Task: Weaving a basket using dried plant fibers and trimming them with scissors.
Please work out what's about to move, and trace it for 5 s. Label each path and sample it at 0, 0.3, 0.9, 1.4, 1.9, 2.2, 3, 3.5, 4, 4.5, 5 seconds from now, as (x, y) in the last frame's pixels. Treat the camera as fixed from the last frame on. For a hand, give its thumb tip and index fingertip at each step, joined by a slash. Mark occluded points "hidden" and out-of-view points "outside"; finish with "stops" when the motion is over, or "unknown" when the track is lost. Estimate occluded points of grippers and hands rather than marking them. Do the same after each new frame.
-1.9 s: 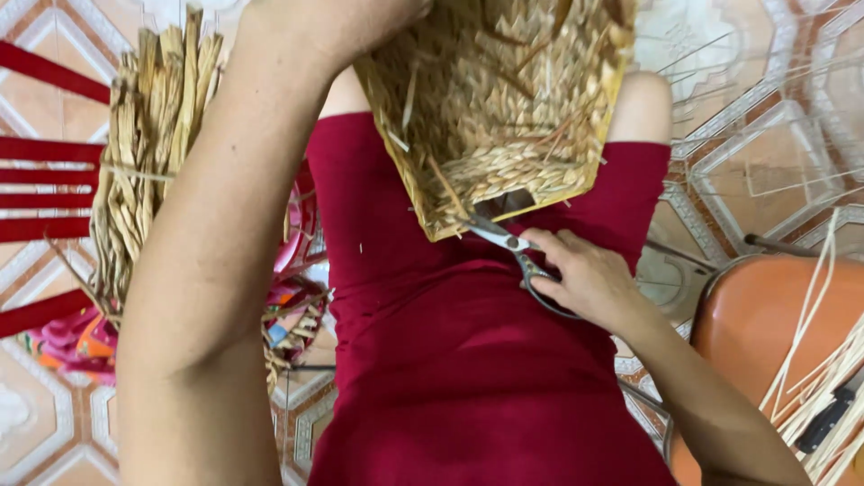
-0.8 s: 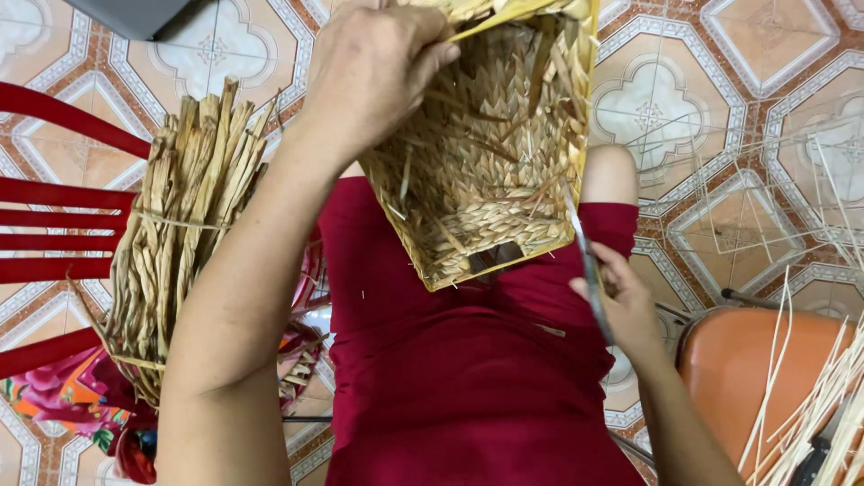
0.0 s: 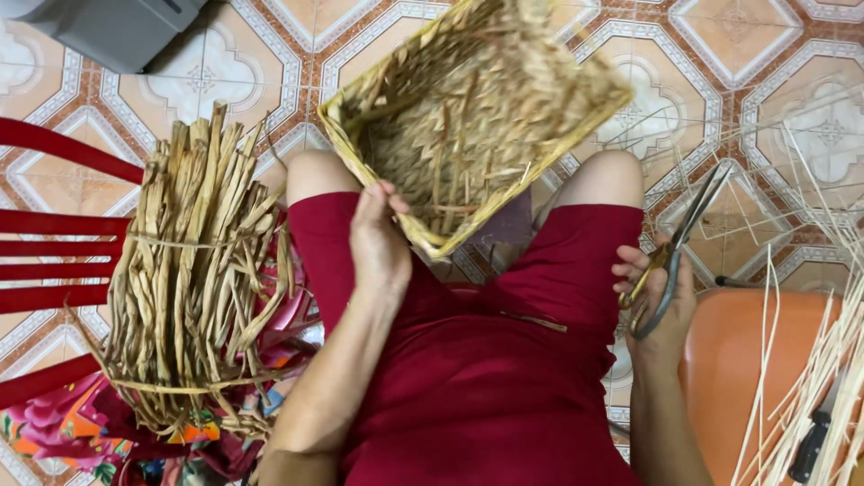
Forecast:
woven rectangular basket: (473, 119) (475, 123) (483, 146) (488, 145) stops
large metal scissors: (672, 250) (637, 253) (564, 205) (567, 200) (572, 201) (571, 204) (570, 219) (570, 216) (569, 214) stops
thick pale dried stalk: hidden hidden hidden hidden hidden hidden (167, 195) (105, 195) (112, 188) stops
left hand: (376, 184)/(395, 192) (416, 212)/(429, 216) (493, 277)/(495, 250) (217, 218)/(216, 208) (231, 247)/(228, 248) (202, 230)/(204, 228) (200, 218)/(192, 219) (140, 194)/(152, 188) (217, 194)/(223, 195) (202, 206)/(200, 205) (191, 193)/(196, 191)
right hand: (659, 268)/(659, 238) (621, 268)/(627, 240) (548, 226)/(571, 196) (554, 225)/(571, 193) (550, 228)/(571, 198) stops

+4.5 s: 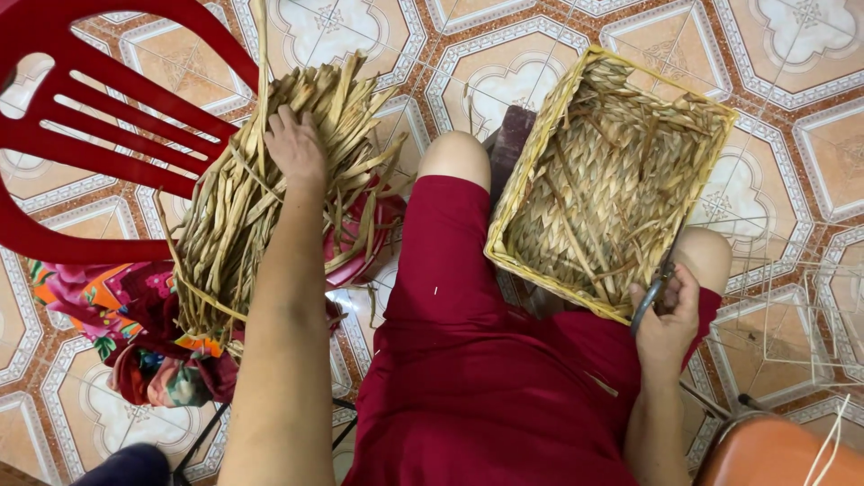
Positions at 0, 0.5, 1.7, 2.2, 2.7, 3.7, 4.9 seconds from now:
large metal scissors: (661, 274) (659, 270) (557, 328) (585, 209) (749, 266) (814, 261) (657, 290)
long dried fiber strand: hidden hidden (306, 26) (326, 75) (472, 110) (653, 265) (600, 257)
left hand: (300, 137)/(299, 136) (301, 121)/(304, 121) outside outside (316, 36)/outside (583, 277)/(593, 273) (590, 260)/(610, 241)
right hand: (633, 287)/(671, 264) (630, 285)/(667, 263) (574, 377)/(526, 314) (565, 259)/(554, 205) (711, 297)/(721, 236) (700, 285)/(762, 230) (617, 351)/(657, 272)

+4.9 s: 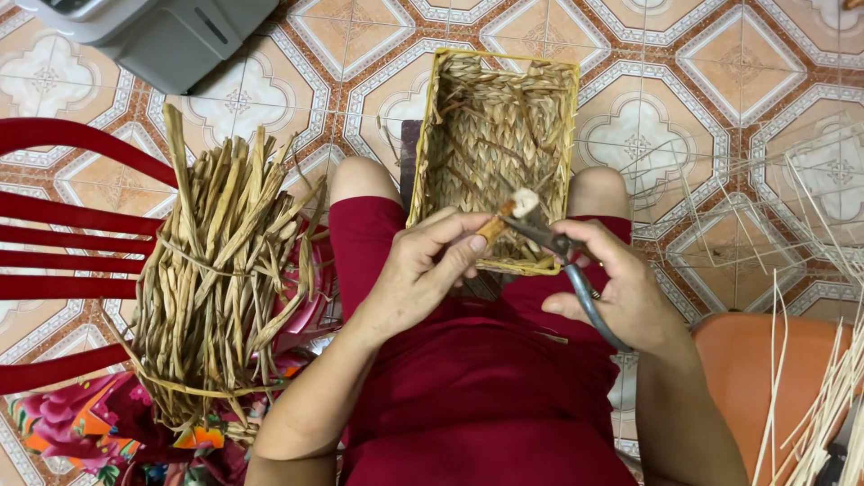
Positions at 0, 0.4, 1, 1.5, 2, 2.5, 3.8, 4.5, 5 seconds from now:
large metal scissors: (556, 244) (553, 251) (618, 210) (583, 199) (584, 193) (586, 188) hidden (594, 184) (645, 156)
long dried fiber strand: (489, 232) (489, 232) (515, 240) (513, 229) (506, 288) (512, 277) (742, 254) (506, 279) (481, 257)
split dried fiber strip: hidden hidden hidden hidden hidden hidden (150, 268) (485, 239) (447, 237)
left hand: (479, 238)/(494, 215) (489, 248)/(499, 218) (514, 257)/(501, 225) (508, 238)/(497, 226) (512, 243)/(502, 237) (509, 224)/(504, 214) (8, 198)/(34, 225) (523, 246)/(516, 242) (486, 236)/(479, 236)
right hand: (542, 311)/(552, 229) (540, 304)/(548, 239) (550, 244)/(584, 195) (523, 237)/(554, 191) (532, 227)/(556, 183) (520, 229)/(556, 180) (857, 217)/outside (531, 212)/(566, 168) (566, 186)/(595, 152)

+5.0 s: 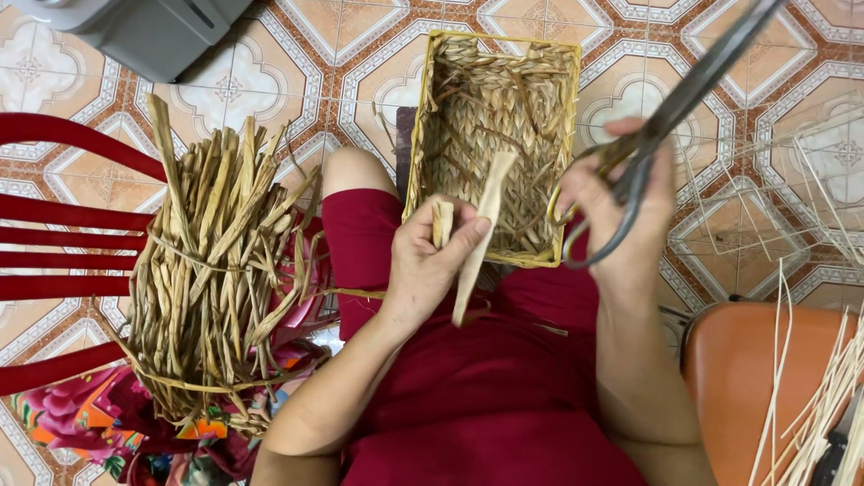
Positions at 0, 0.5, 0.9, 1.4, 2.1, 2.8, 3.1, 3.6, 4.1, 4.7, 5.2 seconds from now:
large metal scissors: (648, 138) (582, 161) (568, 173) (520, 249) (513, 248) (599, 214) (591, 214) (596, 220) (567, 169) (839, 169) (634, 121)
long dried fiber strand: (478, 246) (499, 272) (490, 265) (486, 223) (492, 234) (480, 211) (483, 218) (487, 225) (489, 285) (337, 261) (462, 241)
split dried fiber strip: (443, 225) (474, 251) (464, 247) (448, 215) (451, 211) (425, 212) (431, 214) (434, 214) (505, 214) (620, 192) (516, 232)
left hand: (483, 224)/(476, 224) (503, 248)/(497, 245) (496, 242)/(489, 238) (481, 206)/(475, 207) (486, 205)/(484, 204) (460, 222)/(462, 214) (465, 221)/(464, 214) (464, 228)/(470, 220) (515, 217)/(513, 199) (274, 210)/(284, 206) (514, 228)/(508, 201)
right hand: (565, 171)/(596, 134) (527, 188)/(559, 147) (515, 202)/(545, 161) (489, 269)/(514, 214) (483, 277)/(505, 223) (611, 290)/(597, 202) (630, 289)/(617, 214) (621, 285)/(611, 220) (516, 221)/(545, 163) (800, 147)/(844, 122) (571, 164)/(593, 113)

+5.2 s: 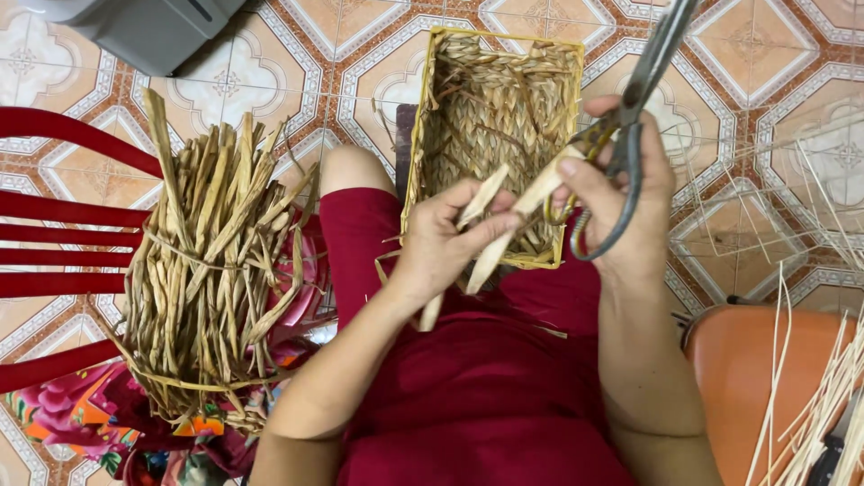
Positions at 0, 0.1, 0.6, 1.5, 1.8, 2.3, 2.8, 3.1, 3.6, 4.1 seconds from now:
large metal scissors: (628, 115) (614, 120) (574, 128) (507, 217) (500, 224) (509, 226) (587, 202) (572, 213) (588, 205) (692, 184)
long dried fiber strand: (456, 236) (462, 226) (454, 241) (444, 223) (440, 224) (441, 225) (411, 205) (421, 216) (438, 214) (179, 300)
split dried fiber strip: (510, 227) (508, 215) (495, 238) (477, 202) (476, 203) (479, 222) (457, 204) (467, 220) (474, 226) (156, 302)
left hand: (509, 223)/(502, 196) (509, 213)/(507, 201) (494, 236)/(493, 231) (472, 184)/(467, 181) (473, 189)/(466, 187) (473, 193)/(473, 190) (439, 213)/(444, 206) (450, 229)/(452, 221) (459, 230)/(461, 229) (82, 171)/(74, 173)
right hand: (565, 158)/(587, 107) (541, 175)/(570, 120) (519, 175)/(546, 123) (487, 256)/(505, 199) (477, 266)/(497, 210) (489, 258)/(502, 210) (612, 271)/(588, 190) (605, 283)/(577, 207) (614, 269)/(594, 212) (682, 215)/(673, 199)

